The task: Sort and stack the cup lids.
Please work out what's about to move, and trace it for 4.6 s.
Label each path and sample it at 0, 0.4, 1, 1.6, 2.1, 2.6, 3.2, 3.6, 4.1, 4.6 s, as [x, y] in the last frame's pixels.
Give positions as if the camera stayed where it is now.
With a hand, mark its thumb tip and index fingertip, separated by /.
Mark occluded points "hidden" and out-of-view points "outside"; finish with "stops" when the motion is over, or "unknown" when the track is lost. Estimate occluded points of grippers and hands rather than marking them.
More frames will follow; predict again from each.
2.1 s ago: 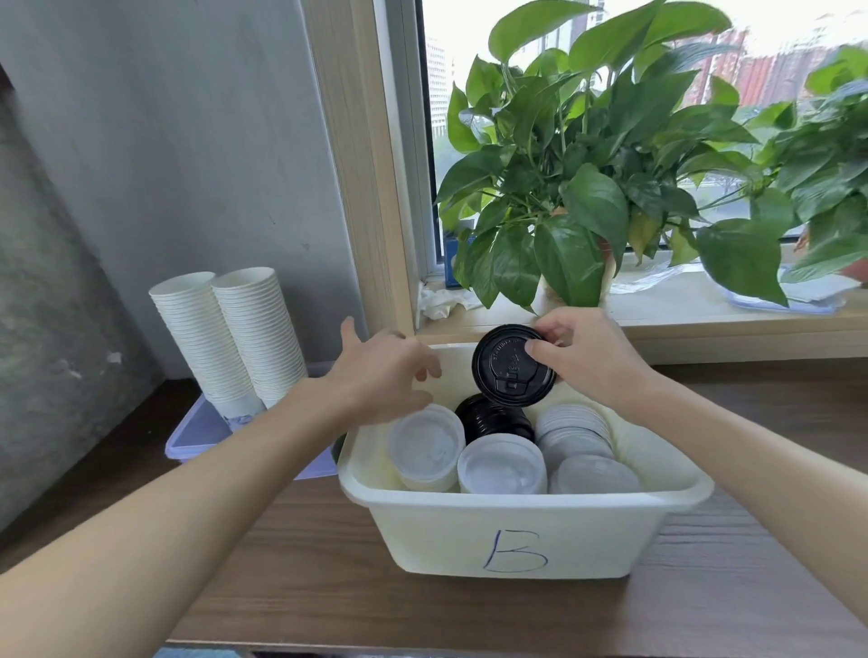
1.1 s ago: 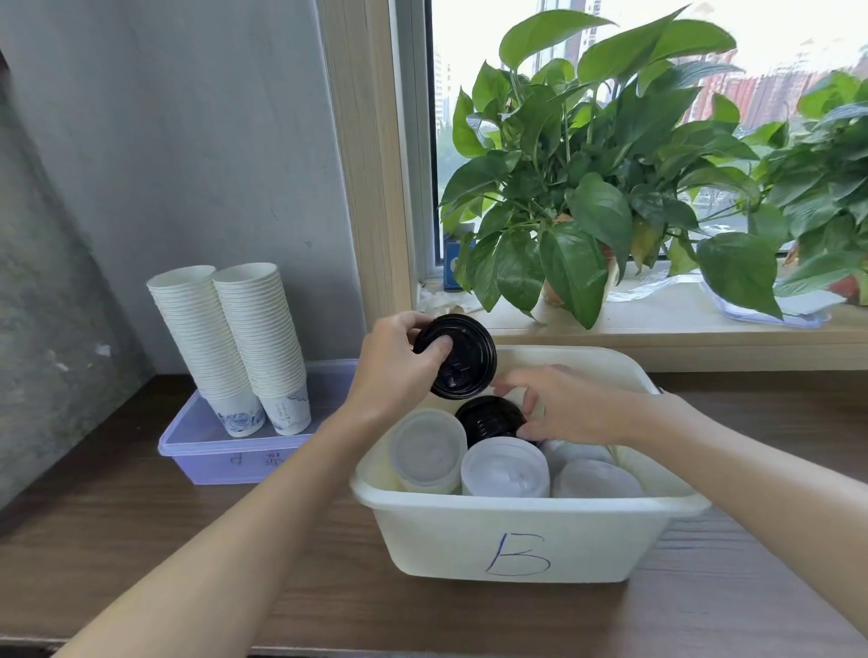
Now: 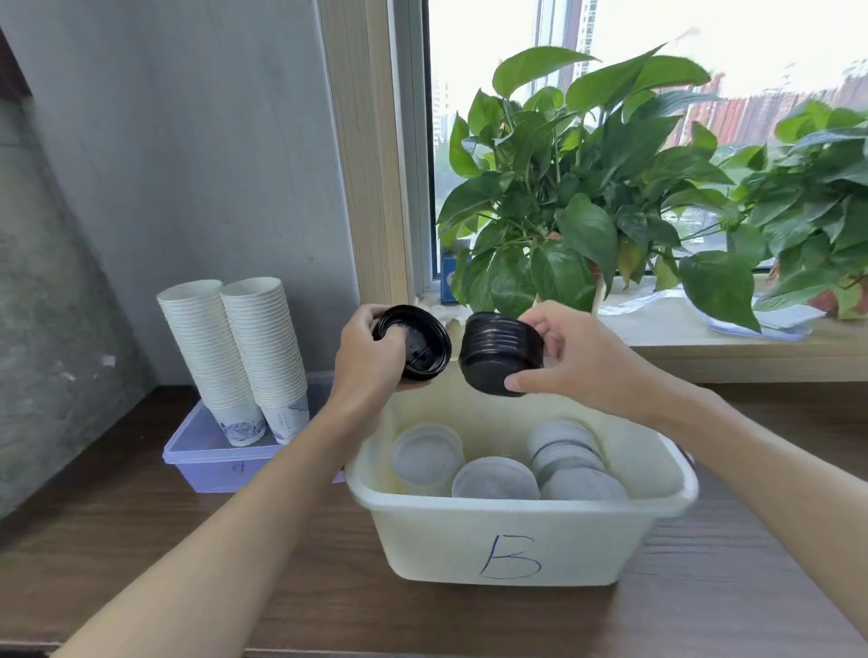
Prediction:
short stack of black lids: [412, 343] [443, 359] [445, 373] [462, 370] hidden hidden hidden hidden hidden hidden
tall stack of black lids: [500, 354] [475, 316] [454, 324] [478, 329] [478, 339] [492, 340] [496, 336] [502, 340] [497, 352] [503, 348]
left hand: [395, 332]/[406, 312] [422, 313]/[457, 331] [456, 313]/[448, 327] [475, 345]/[466, 324] [476, 358]/[471, 305] [489, 361]/[479, 314] [494, 350]/[478, 304] [490, 353]/[482, 304] [489, 355]/[481, 304] [501, 351]/[473, 295]
right hand: [507, 384]/[512, 338] [476, 367]/[489, 311] [463, 375]/[466, 337] [500, 324]/[505, 301] [489, 341]/[474, 327] [491, 317]/[498, 306] [479, 327]/[504, 294] [476, 342]/[493, 286] [474, 344]/[482, 307] [490, 312]/[499, 300]

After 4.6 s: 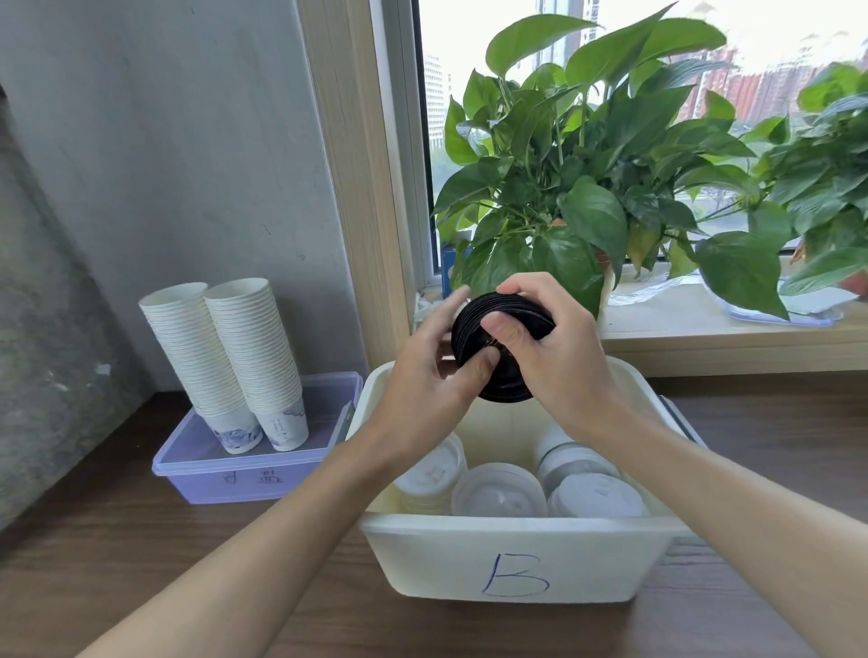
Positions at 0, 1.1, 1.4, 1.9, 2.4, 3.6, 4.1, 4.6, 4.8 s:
tall stack of black lids: [502, 346] [499, 351] [506, 370] [503, 352] [498, 348] [499, 375] [493, 357] [502, 357] [501, 358]
left hand: [499, 350]/[468, 289] [496, 361]/[488, 308] [497, 367]/[496, 310] [503, 359]/[488, 311] [491, 348]/[493, 321] [504, 359]/[496, 329] [484, 330]/[451, 300] [503, 365]/[503, 351] [503, 365]/[506, 354]
right hand: [485, 308]/[495, 295] [500, 295]/[497, 301] [499, 310]/[481, 317] [518, 284]/[503, 311] [490, 304]/[482, 296] [508, 304]/[485, 331] [501, 298]/[487, 308] [505, 293]/[488, 306] [508, 295]/[489, 309]

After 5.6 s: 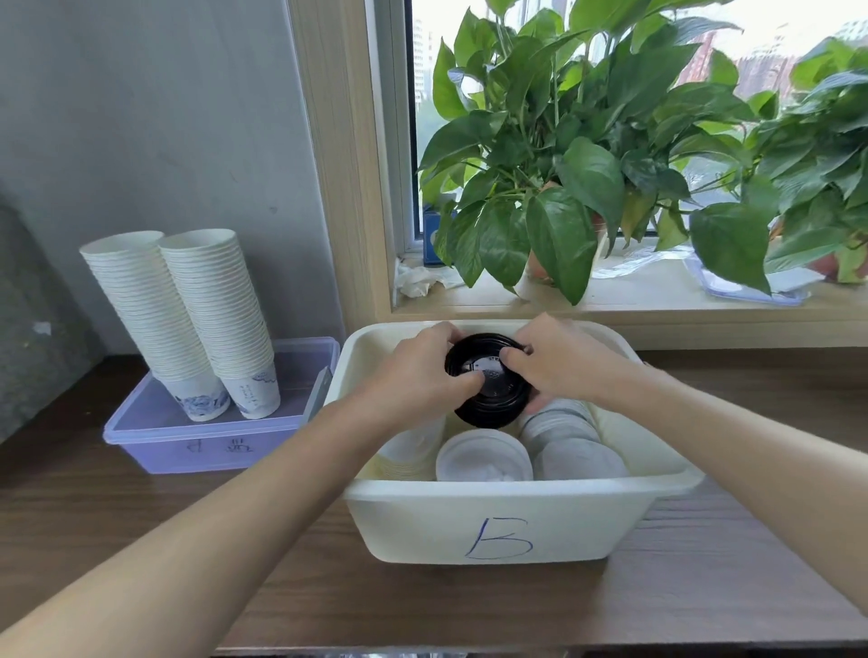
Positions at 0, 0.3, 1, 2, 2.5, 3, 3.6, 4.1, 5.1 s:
tall stack of black lids: [488, 379] [488, 387] [492, 397] [497, 410] [488, 406] stops
stack of white lids: [557, 425] [557, 425] [548, 414] [566, 361] [498, 306] [492, 310] [494, 309] [499, 316] [505, 319]
left hand: [481, 369]/[470, 338] [484, 381]/[475, 331] [490, 395]/[472, 368] [489, 410]/[477, 393] [502, 295]/[466, 255] [485, 290]/[485, 272] [487, 292]/[480, 266] [494, 298]/[482, 278] [506, 300]/[486, 255]
right hand: [501, 349]/[523, 375] [502, 359]/[542, 378] [546, 433]/[513, 373] [567, 358]/[562, 291] [510, 294]/[531, 244] [493, 270]/[490, 251] [497, 268]/[499, 262] [495, 275]/[505, 252] [497, 265]/[488, 257]

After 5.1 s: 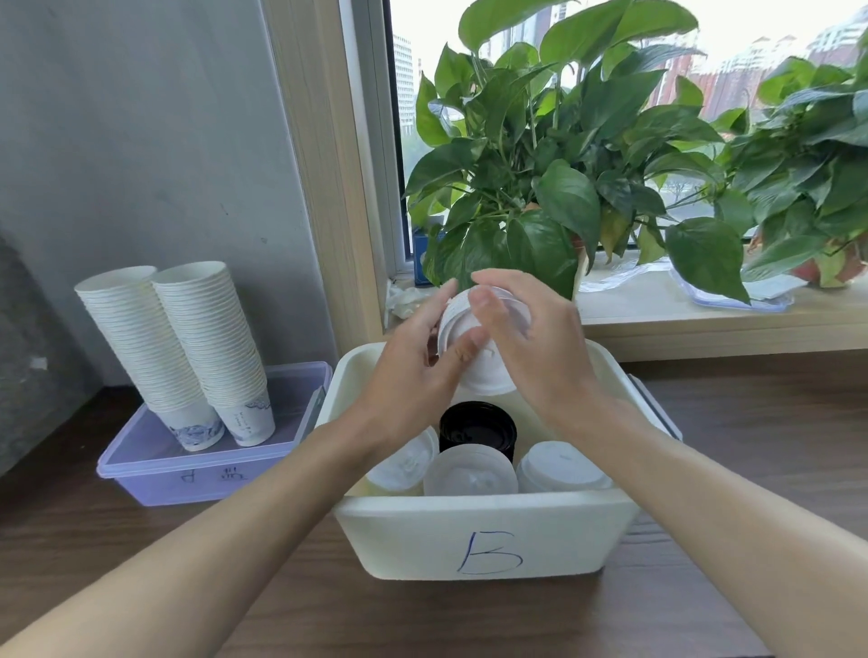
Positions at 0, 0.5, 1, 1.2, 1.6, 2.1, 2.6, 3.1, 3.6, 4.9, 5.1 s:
stack of white lids: [484, 341] [490, 345] [491, 328] [481, 325] [486, 334] [484, 330] [484, 340] [475, 346] [433, 346] [423, 334] [429, 335]
stack of white lids: [563, 468] [563, 468] [563, 468] [563, 468] [563, 468] [563, 468] [563, 468] [563, 468] [563, 468] [515, 328] [503, 294]
left hand: [487, 322]/[467, 278] [483, 343]/[487, 335] [481, 327]/[477, 295] [476, 314]/[452, 264] [473, 322]/[483, 319] [475, 319]/[481, 297] [476, 316]/[479, 303] [475, 325]/[478, 309] [430, 326]/[427, 309] [414, 314]/[391, 301] [416, 323]/[419, 300]
right hand: [476, 289]/[469, 280] [461, 303]/[470, 290] [490, 281]/[490, 280] [471, 293]/[477, 273] [472, 292]/[476, 285] [475, 291]/[481, 282] [468, 292]/[488, 304] [471, 294]/[463, 304] [501, 409]/[518, 413] [501, 336]/[495, 287] [488, 303]/[500, 240]

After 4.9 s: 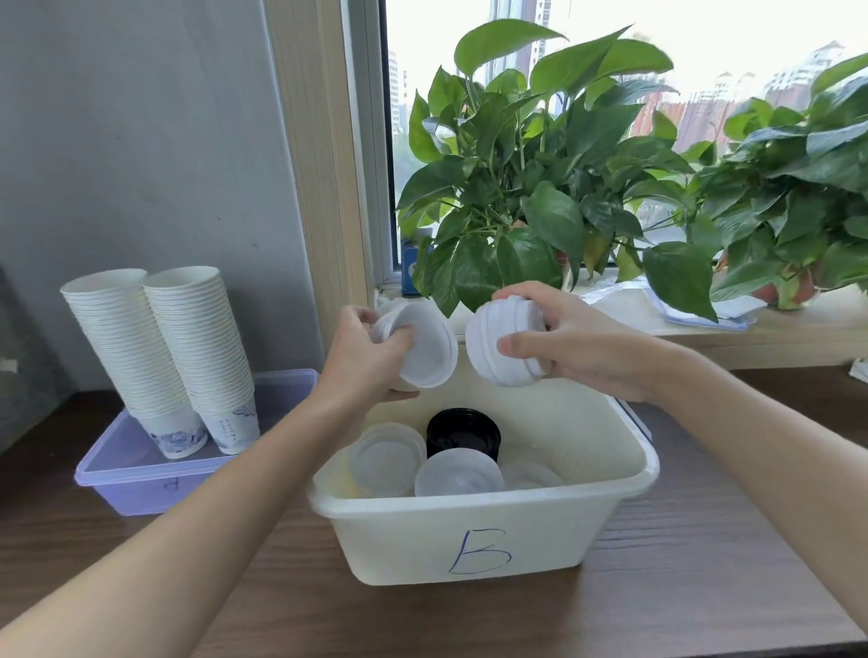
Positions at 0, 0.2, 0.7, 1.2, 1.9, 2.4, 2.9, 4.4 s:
stack of white lids: [416, 345] [422, 345] [425, 374] [426, 363] [433, 359] [428, 357] [421, 348] [428, 330]
stack of white lids: [507, 341] [497, 309] [447, 312] [459, 310] [472, 289] [466, 298] [498, 272] [481, 314]
left hand: [408, 325]/[385, 311] [410, 333]/[412, 311] [412, 310]/[451, 336] [414, 303]/[431, 320] [419, 299]/[436, 316] [426, 308]/[422, 320] [415, 329]/[404, 328] [440, 337]/[430, 302]
right hand: [493, 348]/[487, 301] [482, 317]/[493, 257] [408, 351]/[461, 276] [433, 336]/[472, 275] [468, 289]/[490, 270] [445, 312]/[466, 279] [482, 276]/[500, 270] [491, 282]/[497, 301]

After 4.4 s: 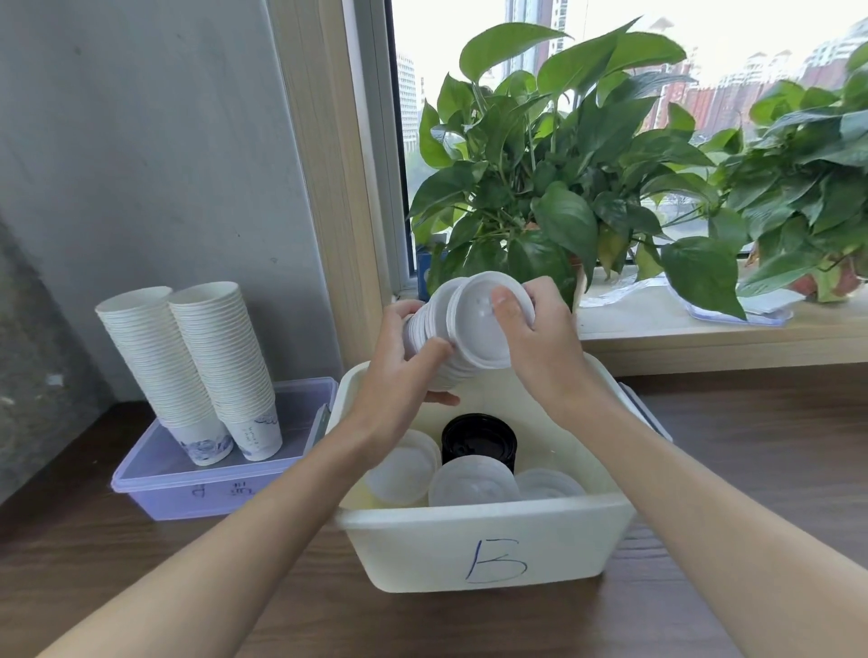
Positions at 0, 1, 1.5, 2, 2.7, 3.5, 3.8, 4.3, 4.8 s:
stack of white lids: [488, 320] [469, 343] [469, 351] [470, 352] [471, 357] [473, 361] [472, 339] [475, 353] [474, 346]
left hand: [448, 345]/[439, 309] [450, 336]/[462, 300] [443, 352]/[469, 307] [455, 330]/[448, 297] [479, 357]/[456, 298] [472, 348]/[464, 313] [480, 349]/[459, 306] [477, 354]/[469, 317] [480, 345]/[457, 298]
right hand: [499, 287]/[506, 306] [471, 294]/[454, 310] [472, 292]/[456, 315] [461, 299]/[463, 301] [455, 319]/[460, 309] [455, 313]/[456, 324] [474, 292]/[473, 298] [465, 301]/[462, 308] [461, 310]/[461, 293]

